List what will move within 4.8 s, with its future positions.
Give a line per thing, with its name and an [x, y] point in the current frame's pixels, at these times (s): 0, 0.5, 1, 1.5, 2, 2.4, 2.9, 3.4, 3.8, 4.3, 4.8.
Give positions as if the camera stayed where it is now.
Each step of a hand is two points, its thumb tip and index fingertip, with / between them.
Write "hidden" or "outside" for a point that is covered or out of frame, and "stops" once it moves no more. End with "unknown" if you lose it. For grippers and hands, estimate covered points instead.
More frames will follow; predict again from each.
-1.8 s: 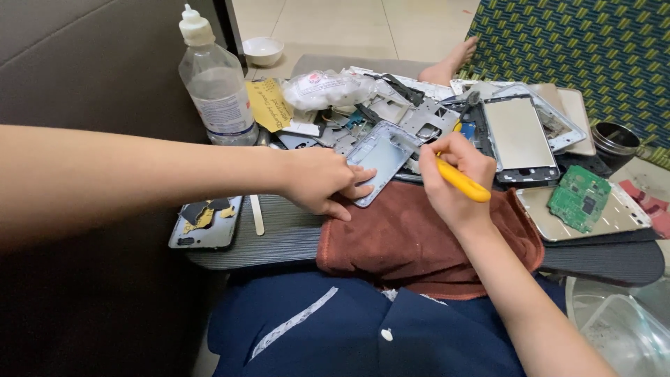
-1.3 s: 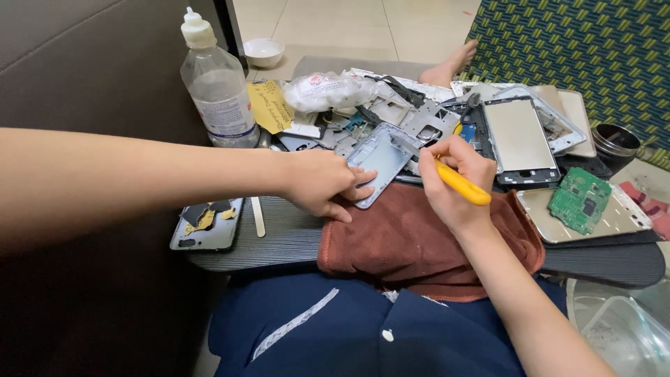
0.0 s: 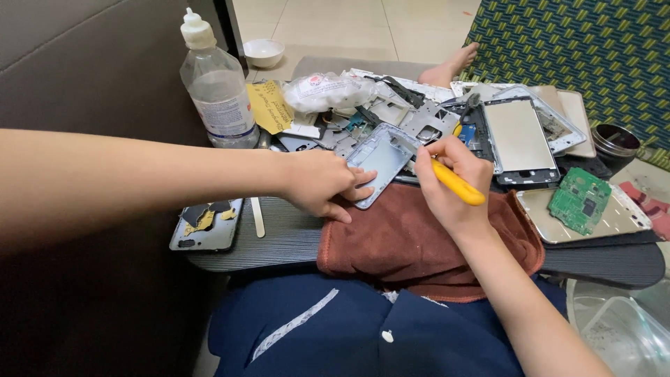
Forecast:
yellow-handled knife: [443, 174] [440, 174] [434, 178] [441, 178] [443, 179] [444, 179] [445, 178] [452, 178] [456, 179] [450, 179] [457, 178]
right hand: [425, 147]/[419, 154] [423, 150]/[418, 157] [418, 154]/[416, 160] [427, 152]/[423, 159] [428, 152]/[424, 159] [429, 153]/[423, 158] [432, 153]/[426, 159] [440, 150]/[436, 158] [442, 152]/[438, 158] [434, 151]/[431, 158] [445, 150]/[441, 158]

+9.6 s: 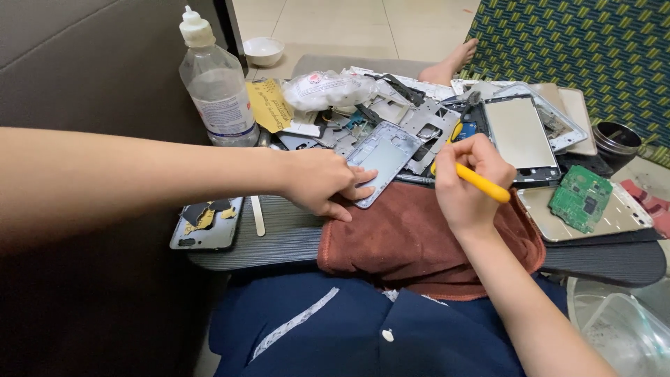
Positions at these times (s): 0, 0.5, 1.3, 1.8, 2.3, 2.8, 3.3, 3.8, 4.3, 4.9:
yellow-handled knife: [466, 174] [478, 177] [469, 178] [461, 183] [464, 181] [462, 182] [440, 187] [449, 184] [457, 181] [484, 171]
right hand: [452, 146]/[444, 154] [464, 147]/[457, 156] [457, 149]/[449, 161] [443, 153]/[439, 165] [454, 148]/[449, 160] [448, 147]/[442, 161] [429, 156]/[428, 171] [439, 152]/[435, 168] [447, 151]/[441, 161] [464, 138]/[457, 148]

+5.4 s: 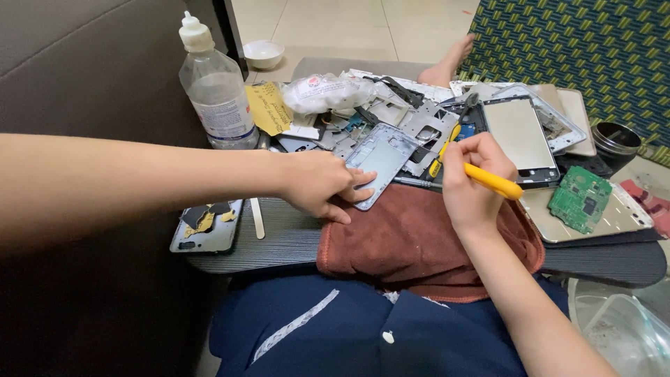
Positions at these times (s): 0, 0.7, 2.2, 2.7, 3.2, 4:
yellow-handled knife: [475, 173] [469, 175] [457, 185] [457, 185] [461, 182] [463, 183]
right hand: [457, 144]/[450, 155] [454, 147]/[447, 157] [447, 154]/[441, 167] [448, 152]/[442, 165] stops

